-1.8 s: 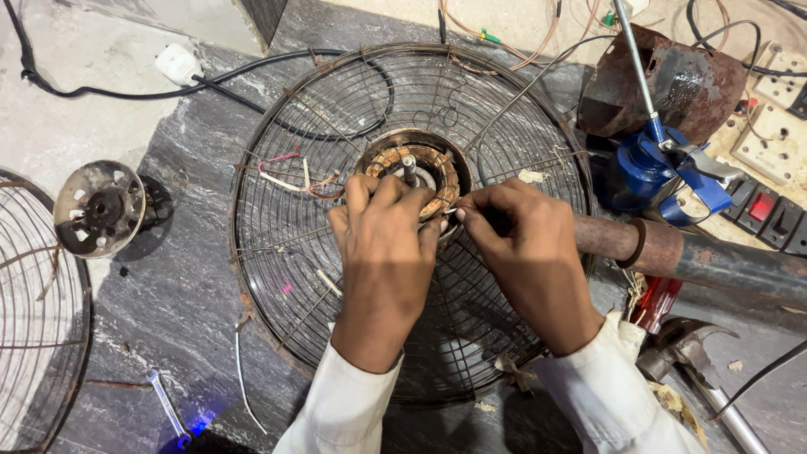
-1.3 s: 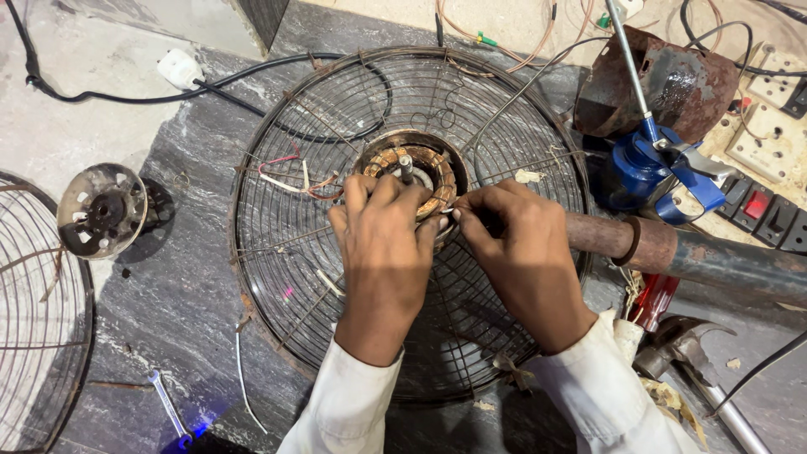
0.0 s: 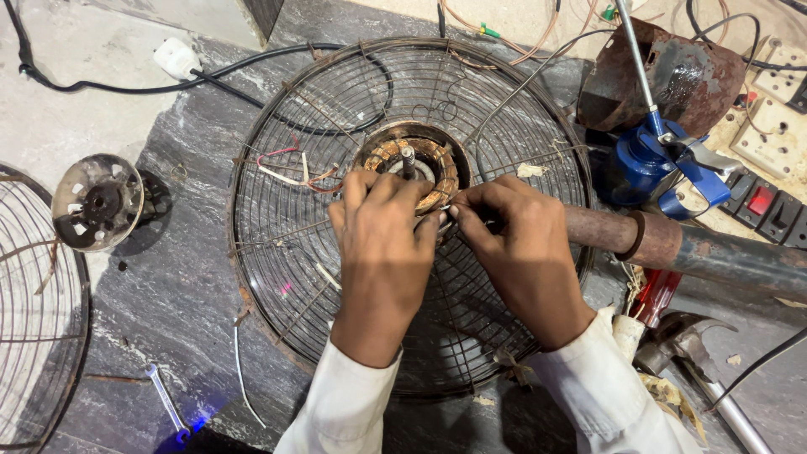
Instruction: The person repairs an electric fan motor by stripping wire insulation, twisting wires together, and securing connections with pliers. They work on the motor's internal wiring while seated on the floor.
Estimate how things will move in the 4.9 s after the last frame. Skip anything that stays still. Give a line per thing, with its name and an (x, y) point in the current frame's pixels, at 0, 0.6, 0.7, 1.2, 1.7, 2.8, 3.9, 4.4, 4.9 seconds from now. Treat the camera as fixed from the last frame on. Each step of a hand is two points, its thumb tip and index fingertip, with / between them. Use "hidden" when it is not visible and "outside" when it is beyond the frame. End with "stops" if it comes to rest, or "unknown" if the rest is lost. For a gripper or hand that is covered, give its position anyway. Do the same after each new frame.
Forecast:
small white insulation sleeve: (446, 208) (449, 207) (450, 206) (449, 205) (450, 203) (451, 203) (456, 206) (427, 290) (398, 305)
left hand: (439, 218)/(424, 189) (442, 215)/(431, 187) (441, 214)/(430, 187) (430, 216)/(424, 191) (437, 218)/(429, 183) (419, 211)/(427, 181) (389, 245)/(415, 188) (417, 302)/(411, 290) (389, 311)/(386, 305)
right hand: (461, 209)/(464, 197) (460, 209)/(461, 197) (460, 208)/(461, 197) (461, 208)/(462, 198) (462, 207)/(463, 197) (460, 206)/(466, 196) (466, 208)/(467, 201) (443, 291)/(438, 278) (432, 407)/(441, 388)

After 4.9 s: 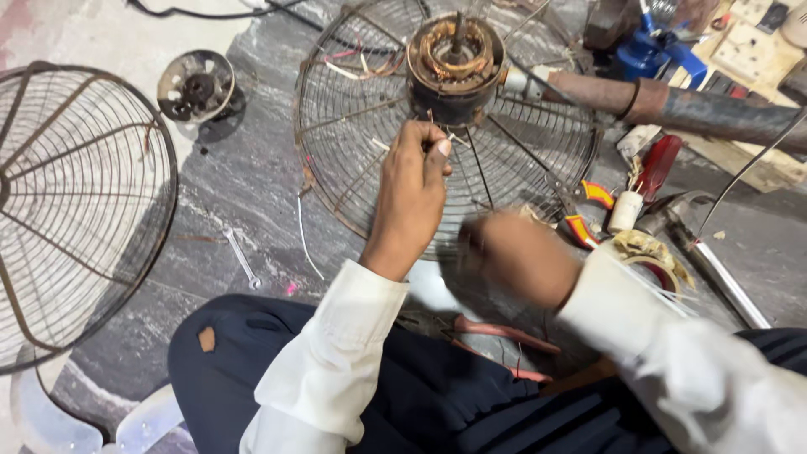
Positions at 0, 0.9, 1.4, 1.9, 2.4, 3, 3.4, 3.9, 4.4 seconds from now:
pink-handled pliers: (473, 340) (482, 222) (508, 192) (491, 162) (462, 186) (465, 193) (476, 174) (477, 171) (480, 165)
small white insulation sleeve: (450, 137) (435, 116) (435, 120) (433, 114) (435, 116) (438, 118) (440, 120) stops
left hand: (443, 142)/(441, 141) (431, 122)/(438, 116) (436, 129)/(436, 119) (429, 124)/(431, 117) (431, 154)/(450, 148) (414, 117)/(422, 115) (428, 124)/(433, 118) (427, 120)/(426, 119) (432, 124)/(434, 121)
right hand: (467, 261)/(473, 250) (485, 196)/(452, 208) (506, 219)/(502, 151) (501, 229)/(485, 197) (471, 244)/(492, 173) (485, 267)/(462, 212) (495, 240)/(461, 184) (495, 238)/(465, 169) (509, 213)/(486, 174)

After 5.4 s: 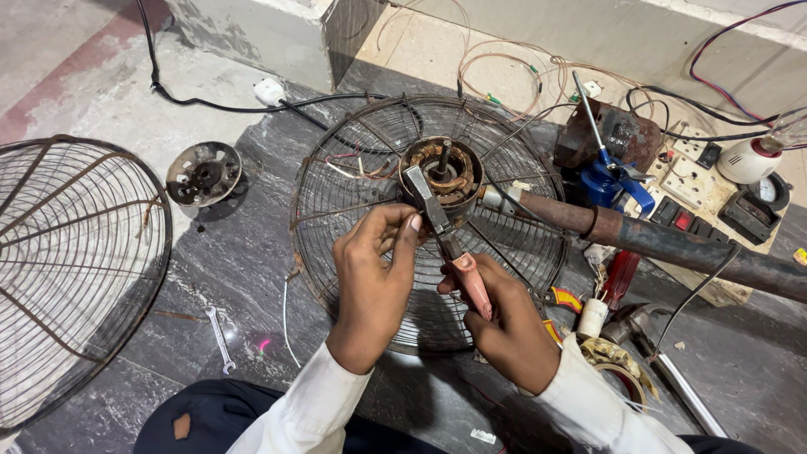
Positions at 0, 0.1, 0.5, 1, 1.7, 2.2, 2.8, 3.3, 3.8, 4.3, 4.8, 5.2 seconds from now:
pink-handled pliers: (459, 259) (459, 259) (468, 251) (496, 229) (498, 233) (507, 229) (464, 260) (461, 261) (440, 322) (424, 372) (423, 377) (437, 366)
small white insulation sleeve: (422, 217) (423, 218) (431, 208) (488, 178) (500, 186) hidden hidden hidden (390, 201) (362, 180) (353, 165) (361, 174)
left hand: (413, 219)/(415, 216) (414, 220)/(416, 216) (425, 225)/(423, 199) (456, 301)/(456, 281) (479, 327)/(448, 293) (449, 252)/(446, 221) (438, 234)/(435, 219) (426, 220)/(431, 215) (386, 211)/(383, 199) (358, 190)/(354, 181) (348, 177)/(346, 173) (356, 178)/(357, 179)
right hand: (476, 321)/(443, 274) (476, 321)/(445, 287) (471, 292)/(474, 261) (468, 245)/(478, 247) (451, 248)/(472, 262) (459, 245)/(473, 254) (442, 276)/(446, 270) (426, 298)/(435, 290) (409, 374)/(406, 367) (420, 391)/(433, 363) (439, 402)/(430, 390) (446, 370)/(472, 359)

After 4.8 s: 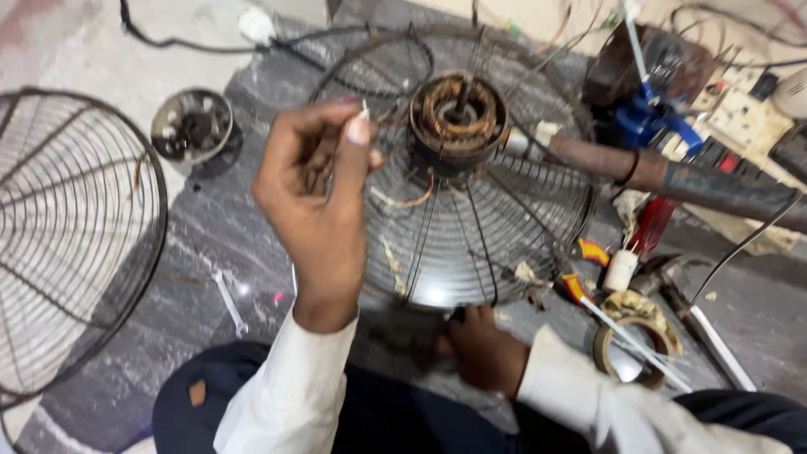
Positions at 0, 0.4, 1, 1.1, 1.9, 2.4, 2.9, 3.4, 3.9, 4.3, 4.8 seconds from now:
pink-handled pliers: (444, 333) (459, 322) (484, 310) (483, 326) (499, 355) stops
small white insulation sleeve: (364, 108) (375, 119) (427, 139) (434, 142) (484, 161) (463, 176) (508, 143) (500, 150) stops
left hand: (360, 124)/(357, 119) (370, 125)/(370, 126) (365, 119)/(372, 128) (370, 116)/(377, 127) (472, 168)/(477, 163) (458, 171)/(465, 180) (477, 183)/(479, 149) (462, 175)/(479, 135) stops
right hand: (461, 357)/(451, 345) (469, 326)/(495, 314) (501, 311)/(506, 305) (504, 332)/(510, 335) (459, 233)/(451, 225) (472, 183)/(469, 172) (520, 145)/(516, 138) (514, 153)/(508, 142) (509, 157)/(505, 146) stops

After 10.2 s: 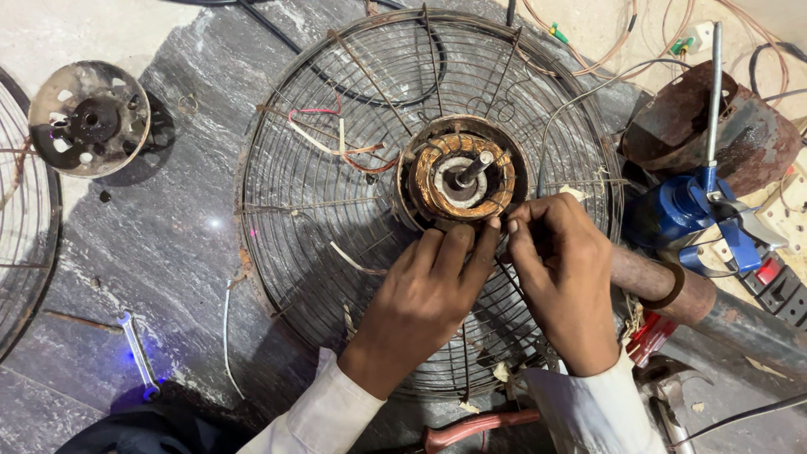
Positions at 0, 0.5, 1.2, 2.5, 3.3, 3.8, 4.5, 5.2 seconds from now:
yellow and red wire stripper: hidden hidden hidden (561, 375) (554, 326) (504, 307) (119, 335) (119, 335)
left hand: (461, 263)/(485, 217) (490, 272)/(482, 219) (486, 281)/(480, 221) (499, 333)/(493, 277) (510, 320)/(490, 273) (503, 319)/(494, 290) (91, 276)/(26, 259) (495, 387)/(519, 356)
right hand: (516, 225)/(524, 217) (508, 229)/(519, 209) (506, 221)/(523, 215) (574, 344)/(588, 315) (569, 301)/(574, 295) (611, 313)/(608, 269) outside/(412, 413) (540, 376)/(540, 347)

